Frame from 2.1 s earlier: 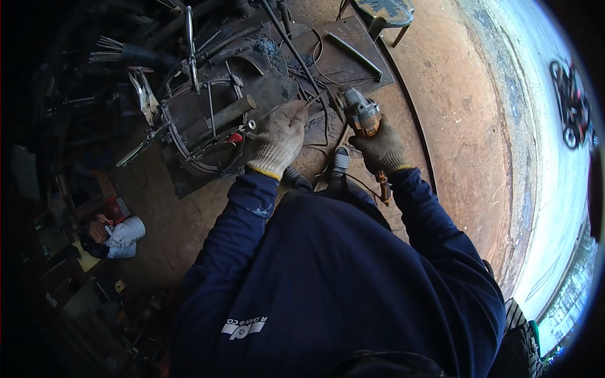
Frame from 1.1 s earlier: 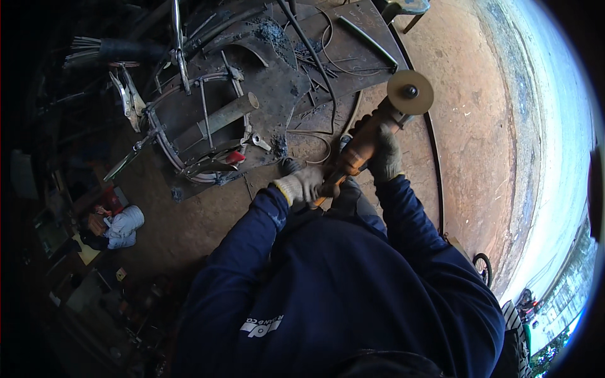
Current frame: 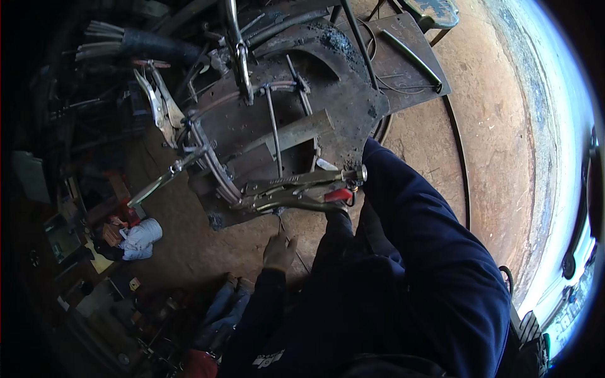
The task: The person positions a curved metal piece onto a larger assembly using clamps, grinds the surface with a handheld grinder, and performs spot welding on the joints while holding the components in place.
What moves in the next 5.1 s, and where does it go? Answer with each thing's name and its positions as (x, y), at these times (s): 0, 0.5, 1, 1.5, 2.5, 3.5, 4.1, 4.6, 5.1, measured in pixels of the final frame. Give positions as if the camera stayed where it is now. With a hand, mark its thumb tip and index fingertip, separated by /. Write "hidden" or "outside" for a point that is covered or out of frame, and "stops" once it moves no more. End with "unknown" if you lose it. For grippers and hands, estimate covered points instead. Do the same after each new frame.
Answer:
short curved metal rod: (283, 230) (268, 269) (262, 260) (175, 219) (204, 201) (227, 191) (228, 189) (231, 177) (244, 196)
left hand: (295, 242)/(287, 236) (279, 280)/(278, 277) (269, 264)/(272, 261) (179, 221)/(180, 211) (204, 200)/(207, 188) (210, 187)/(228, 188) (214, 185)/(227, 187) (227, 185)/(232, 180) (224, 197)/(239, 193)
right hand: (342, 120)/(352, 116) (336, 104)/(347, 98) (341, 129)/(361, 106) (391, 185)/(407, 172) (257, 212)/(248, 215) (269, 212)/(259, 199) (271, 209)/(261, 198) (277, 211)/(266, 203) (276, 214)/(260, 207)

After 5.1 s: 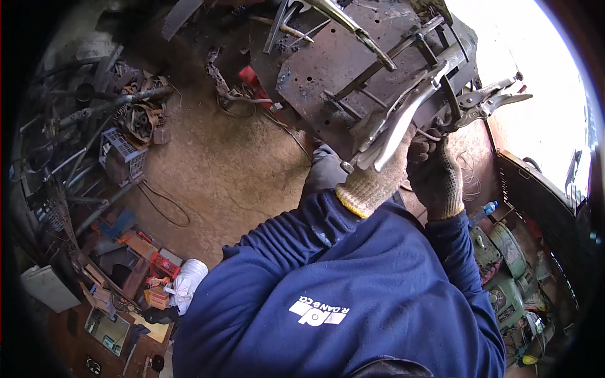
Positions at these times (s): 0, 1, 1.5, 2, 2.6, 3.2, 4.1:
short curved metal rod: (416, 130) (402, 119) hidden hidden (429, 137) (403, 131) (399, 118)
left hand: (412, 134)/(413, 129) (391, 106)/(404, 104) (384, 101)/(395, 108) (388, 99)/(396, 107) (368, 103)/(382, 109) (372, 105)/(389, 116) (390, 112)/(398, 113)
right hand: (447, 138)/(433, 136) (447, 140)/(433, 134) (452, 142)/(431, 135) (422, 152)/(420, 141) (451, 141)/(434, 137) (437, 145)/(427, 139) (453, 143)/(439, 136)

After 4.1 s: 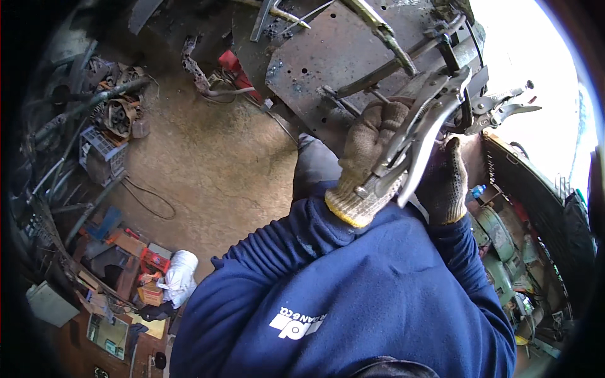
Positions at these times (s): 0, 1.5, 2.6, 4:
right hand: (454, 141)/(441, 135) (434, 154)/(428, 143) (443, 138)/(425, 131) (443, 139)/(422, 131)

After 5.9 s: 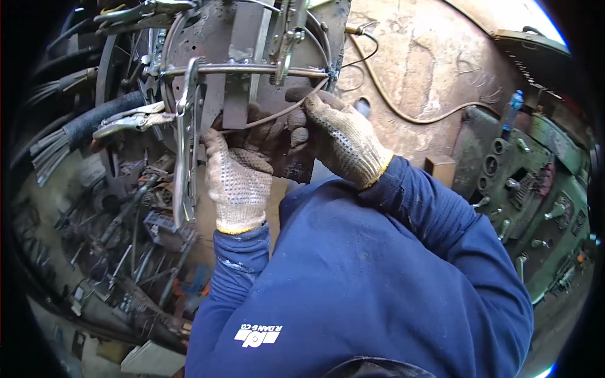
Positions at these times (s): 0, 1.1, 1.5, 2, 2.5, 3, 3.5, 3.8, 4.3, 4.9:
left hand: (204, 132)/(237, 106) (192, 142)/(215, 117) (186, 143)/(209, 121) (189, 142)/(213, 117) (195, 141)/(219, 116) (200, 139)/(222, 113) (199, 140)/(215, 117) (201, 141)/(216, 115) (198, 141)/(217, 116) (217, 136)/(227, 114)
right hand: (314, 97)/(292, 100) (307, 95)/(288, 102) (310, 92)/(287, 100) (307, 96)/(285, 103) (308, 94)/(290, 103) (309, 93)/(289, 100) (308, 93)/(285, 103) (314, 91)/(289, 98) (306, 96)/(283, 101) (315, 115)/(295, 113)

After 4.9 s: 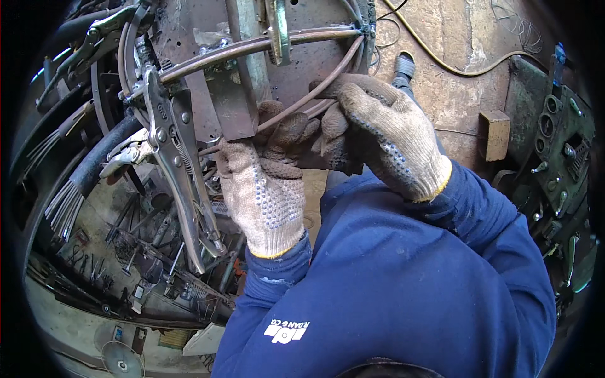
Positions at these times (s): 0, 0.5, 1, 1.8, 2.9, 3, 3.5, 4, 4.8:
short curved metal rod: (288, 112) (285, 110) (295, 106) (317, 89) (299, 98) (298, 96) (292, 94) (285, 98) (284, 99)
welding electrode holder with electrode: hidden hidden hidden hidden hidden hidden (486, 105) (455, 116) (447, 112)
left hand: (226, 147)/(236, 111) (227, 145)/(241, 108) (224, 145)/(250, 111) (274, 112)/(281, 108) (253, 122)/(257, 115) (252, 123)/(251, 116) (230, 134)/(245, 105) (222, 140)/(235, 108) (223, 138)/(231, 109)
right hand: (351, 93)/(324, 92) (350, 64)/(325, 75) (370, 55)/(348, 75) unknown

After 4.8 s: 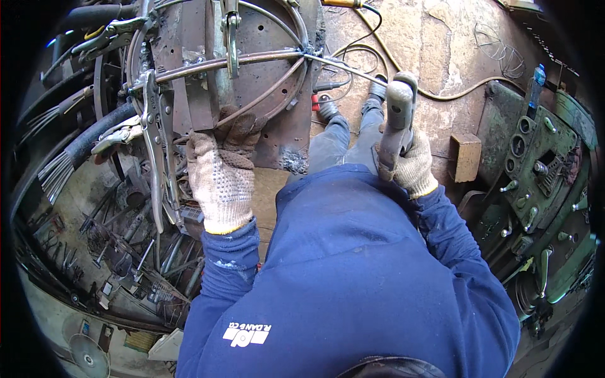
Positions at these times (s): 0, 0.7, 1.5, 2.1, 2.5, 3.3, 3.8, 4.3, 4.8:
welding electrode holder with electrode: (396, 125) (398, 125) (411, 121) (426, 118) (403, 80) (359, 56) (359, 52) (431, 91) (417, 128)
left hand: (195, 133)/(205, 111) (194, 137)/(209, 112) (199, 135)/(206, 115) (196, 133)/(206, 109) (202, 130)/(215, 106) (210, 125)/(218, 111) (206, 130)/(216, 111) (218, 129)/(222, 108) (202, 130)/(211, 108)
right hand: (373, 148)/(383, 126) (375, 150)/(385, 128) (386, 149)/(397, 132) (388, 146)/(394, 125) (360, 88)/(378, 74) (337, 101)/(328, 85) (325, 89)/(330, 83) (400, 107)/(394, 92) (384, 158)/(399, 132)

